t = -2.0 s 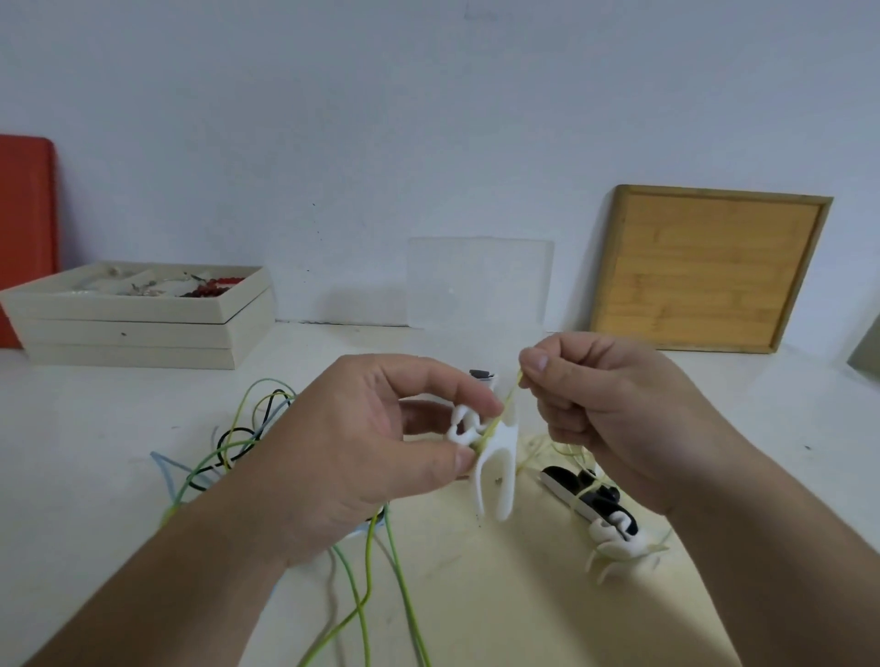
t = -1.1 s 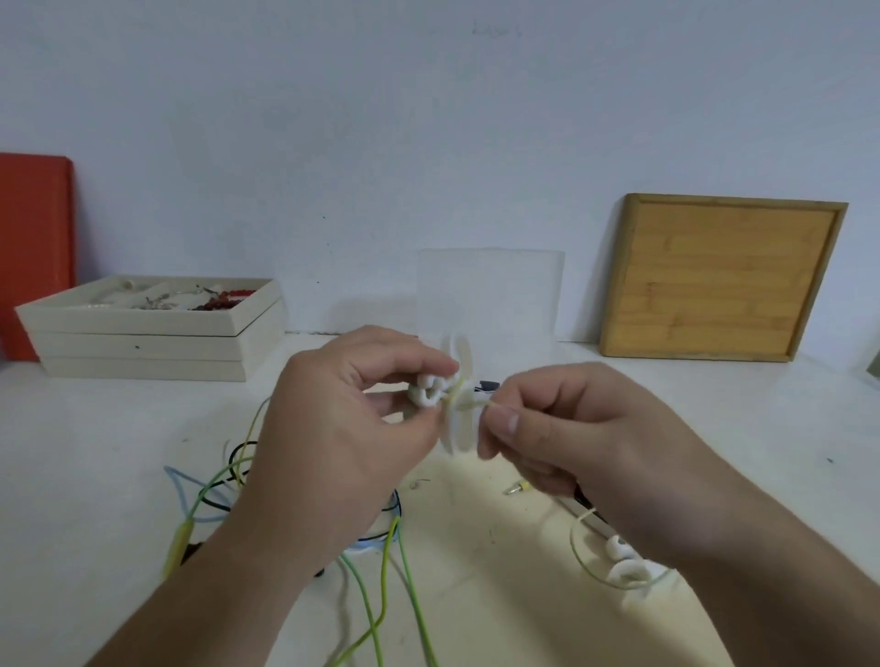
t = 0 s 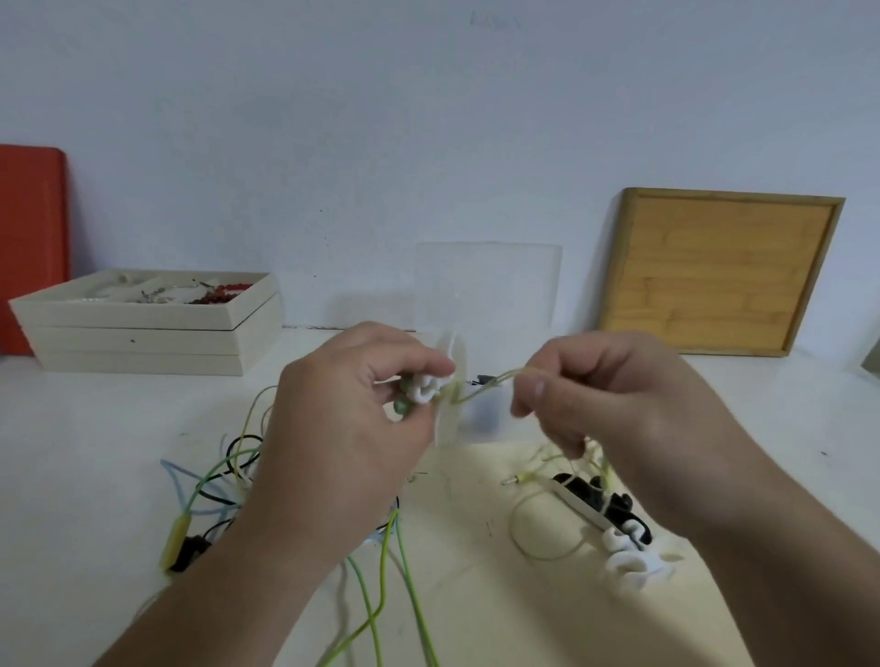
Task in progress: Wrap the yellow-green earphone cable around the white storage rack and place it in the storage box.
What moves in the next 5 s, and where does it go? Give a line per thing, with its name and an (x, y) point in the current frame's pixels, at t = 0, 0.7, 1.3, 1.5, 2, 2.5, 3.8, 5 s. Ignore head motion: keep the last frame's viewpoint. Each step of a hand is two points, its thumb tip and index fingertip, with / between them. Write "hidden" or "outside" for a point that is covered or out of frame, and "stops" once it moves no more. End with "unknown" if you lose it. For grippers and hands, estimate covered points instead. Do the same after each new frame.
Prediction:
white earphone storage rack: (441, 389) (466, 373) (480, 427) (498, 446) (439, 362) (437, 372) (502, 417) (486, 443)
yellow-green earphone cable: (463, 393) (472, 365) (497, 424) (517, 433) (448, 356) (449, 372) (515, 412) (498, 446)
left hand: (426, 398)/(463, 367) (469, 394)/(467, 342) (468, 430)/(502, 407) (489, 452)/(521, 433) (438, 378)/(438, 333) (424, 381)/(450, 348) (480, 439)/(512, 390) (461, 445)/(505, 430)
right hand: (518, 387)/(524, 424) (483, 423)/(481, 474) (514, 374)/(520, 425) (515, 363)/(532, 397) (472, 405)/(454, 465) (465, 436)/(452, 489) (499, 371)/(542, 424) (516, 381)/(530, 402)

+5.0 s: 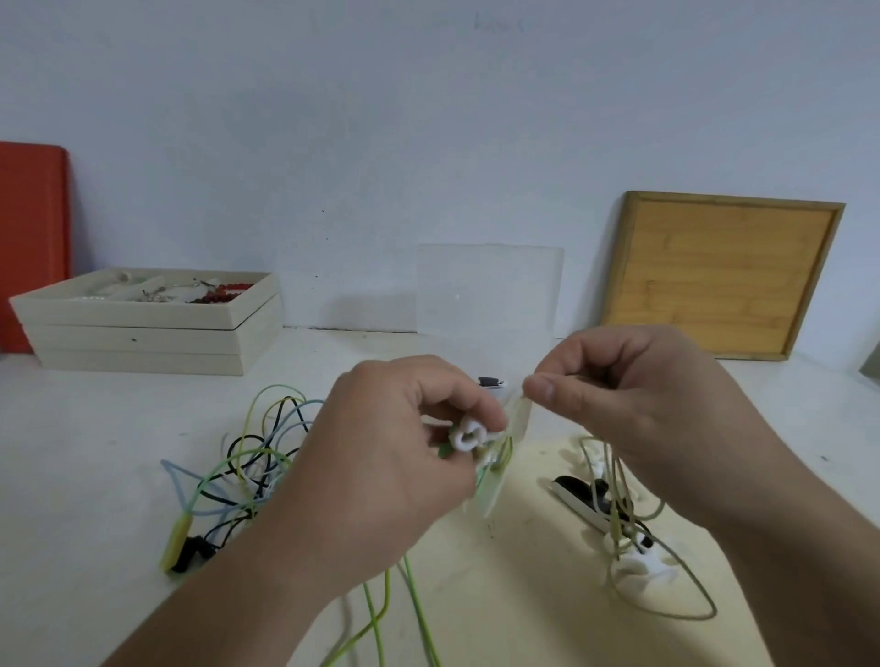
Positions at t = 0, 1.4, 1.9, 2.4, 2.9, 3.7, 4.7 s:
white earphone storage rack: (490, 446) (416, 366) (422, 373) (488, 431) (489, 399) (316, 336) (439, 370)
yellow-green earphone cable: (502, 448) (431, 368) (438, 375) (503, 437) (500, 397) (326, 328) (452, 366)
left hand: (464, 448)/(509, 433) (411, 370)/(415, 349) (407, 373)/(427, 346) (477, 438)/(506, 414) (485, 426)/(490, 377) (314, 340)/(301, 318) (439, 379)/(437, 353)
right hand: (520, 384)/(534, 405) (462, 438)/(472, 482) (472, 471)/(467, 508) (532, 355)/(525, 386) (476, 433)/(473, 466) (573, 422)/(584, 434) (467, 426)/(468, 462)

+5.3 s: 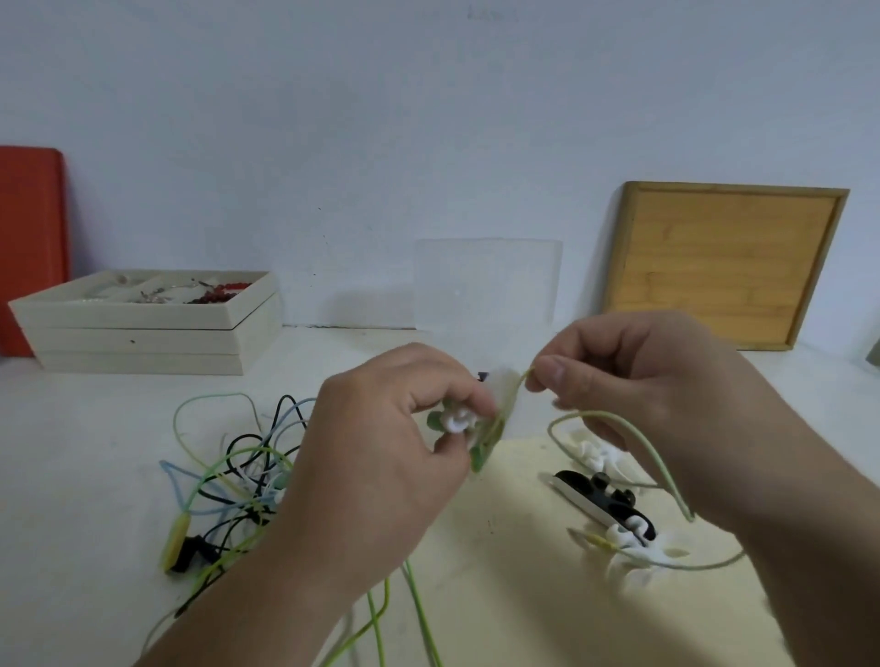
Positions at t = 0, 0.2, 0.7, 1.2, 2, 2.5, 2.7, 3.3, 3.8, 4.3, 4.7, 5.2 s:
white earphone storage rack: (480, 421) (502, 433) (478, 393) (299, 342) (425, 374) (490, 422) (504, 435) (371, 357) (367, 360) (393, 355) (441, 364) (448, 386)
yellow-green earphone cable: (492, 432) (515, 440) (490, 396) (308, 336) (436, 372) (502, 431) (518, 441) (382, 352) (381, 360) (406, 350) (446, 361) (452, 384)
left hand: (454, 424)/(500, 406) (485, 434)/(522, 405) (474, 416)/(484, 368) (304, 349)/(294, 326) (425, 389)/(428, 367) (470, 426)/(499, 411) (489, 442)/(516, 422) (384, 370)/(370, 339) (366, 372)/(365, 344) (395, 368)/(389, 340) (440, 390)/(438, 345) (444, 414)/(450, 378)
right hand: (530, 358)/(528, 386) (535, 340)/(540, 380) (478, 407)/(491, 471) (580, 439)/(588, 458) (458, 412)/(457, 464) (520, 346)/(527, 382) (528, 344)/(533, 363) (490, 528)/(488, 543) (672, 330)/(638, 339) (565, 393)/(562, 426) (525, 420)/(522, 443) (633, 349)/(587, 327)

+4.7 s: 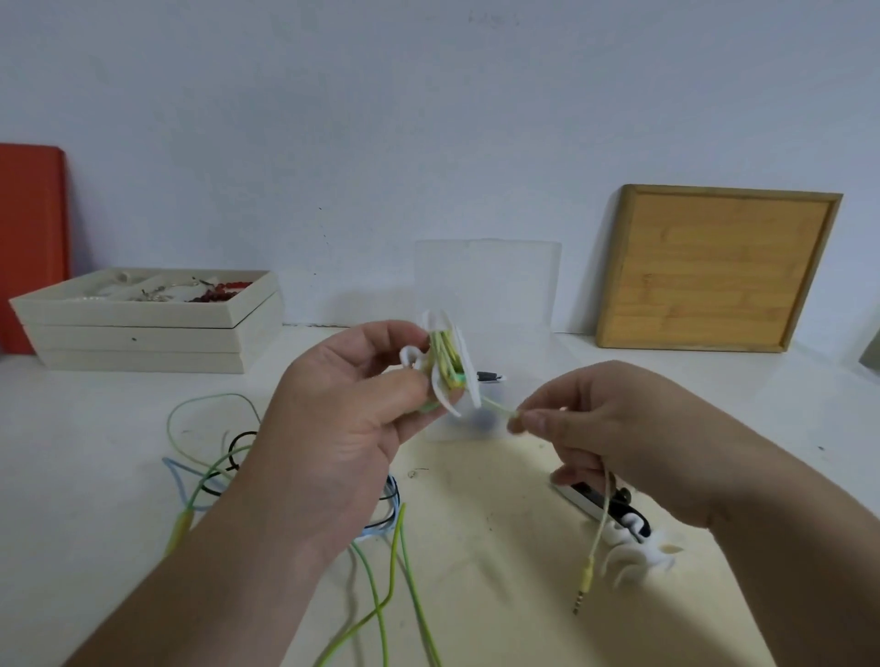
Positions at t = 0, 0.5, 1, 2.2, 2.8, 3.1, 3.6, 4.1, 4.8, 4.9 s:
white earphone storage rack: (443, 363) (449, 384) (413, 352) (338, 368) (408, 367) (446, 373) (448, 393) (507, 424) (456, 376) (447, 375)
yellow-green earphone cable: (447, 360) (453, 383) (415, 351) (340, 363) (418, 369) (454, 374) (462, 402) (522, 430) (467, 375) (456, 375)
left hand: (442, 388)/(440, 344) (445, 412)/(452, 376) (410, 371)/(411, 335) (336, 377)/(325, 358) (424, 380)/(413, 355) (463, 395)/(450, 350) (435, 410)/(463, 383) (495, 440)/(523, 403) (454, 390)/(456, 351) (436, 386)/(446, 355)
right hand: (524, 419)/(521, 441) (630, 349)/(585, 328) (619, 413)/(566, 402) (543, 418)/(523, 384) (629, 381)/(620, 391) (465, 426)/(454, 458) (499, 395)/(485, 427) (536, 341)/(536, 383) (466, 440)/(452, 479) (464, 454)/(447, 487)

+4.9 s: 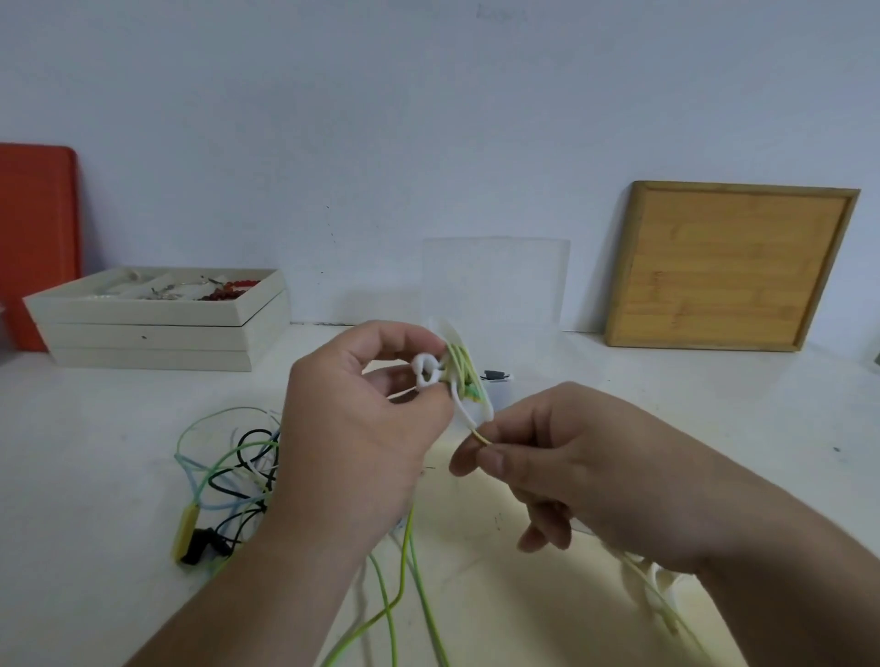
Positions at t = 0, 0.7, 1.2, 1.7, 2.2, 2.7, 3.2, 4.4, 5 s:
white earphone storage rack: (455, 374) (476, 418) (522, 445) (458, 370) (443, 372) (463, 391) (501, 415) (481, 375) (435, 363)
yellow-green earphone cable: (465, 374) (489, 432) (539, 447) (469, 371) (456, 377) (477, 397) (516, 422) (485, 380) (451, 377)
left hand: (444, 384)/(455, 353) (440, 429)/(497, 415) (501, 453)/(546, 423) (451, 388)/(466, 353) (430, 388)/(440, 332) (446, 408)/(480, 358) (477, 439)/(527, 386) (496, 365)/(484, 350) (463, 360)/(439, 348)
right hand: (472, 454)/(456, 487) (562, 387)/(546, 413) (624, 293)/(597, 316) (473, 436)/(484, 474) (480, 436)/(501, 468) (492, 419)/(500, 446) (525, 351)/(532, 393) (502, 376)/(494, 430) (456, 436)/(454, 479)

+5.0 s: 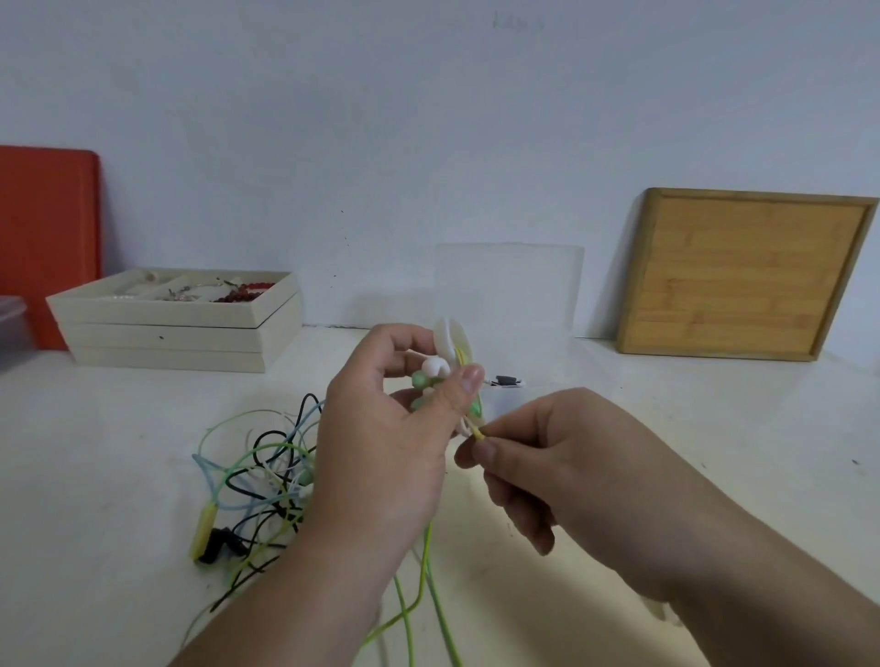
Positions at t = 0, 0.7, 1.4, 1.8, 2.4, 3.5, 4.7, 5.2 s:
white earphone storage rack: (452, 369) (494, 380) (501, 378) (501, 391) (497, 389) (450, 369) (462, 379) (479, 399)
yellow-green earphone cable: (467, 382) (478, 384) (490, 395) (485, 396) (477, 391) (462, 368) (477, 392) (490, 407)
left hand: (480, 366)/(457, 354) (498, 412)/(506, 357) (501, 384)/(516, 358) (509, 400)/(531, 371) (508, 397)/(528, 370) (461, 366)/(455, 356) (461, 355)/(478, 364) (470, 366)/(506, 380)
right hand: (472, 441)/(470, 484) (499, 384)/(529, 446) (516, 370)/(523, 431) (508, 374)/(527, 437) (500, 383)/(519, 434) (468, 450)/(516, 488) (550, 384)/(579, 419) (557, 374)/(586, 416)

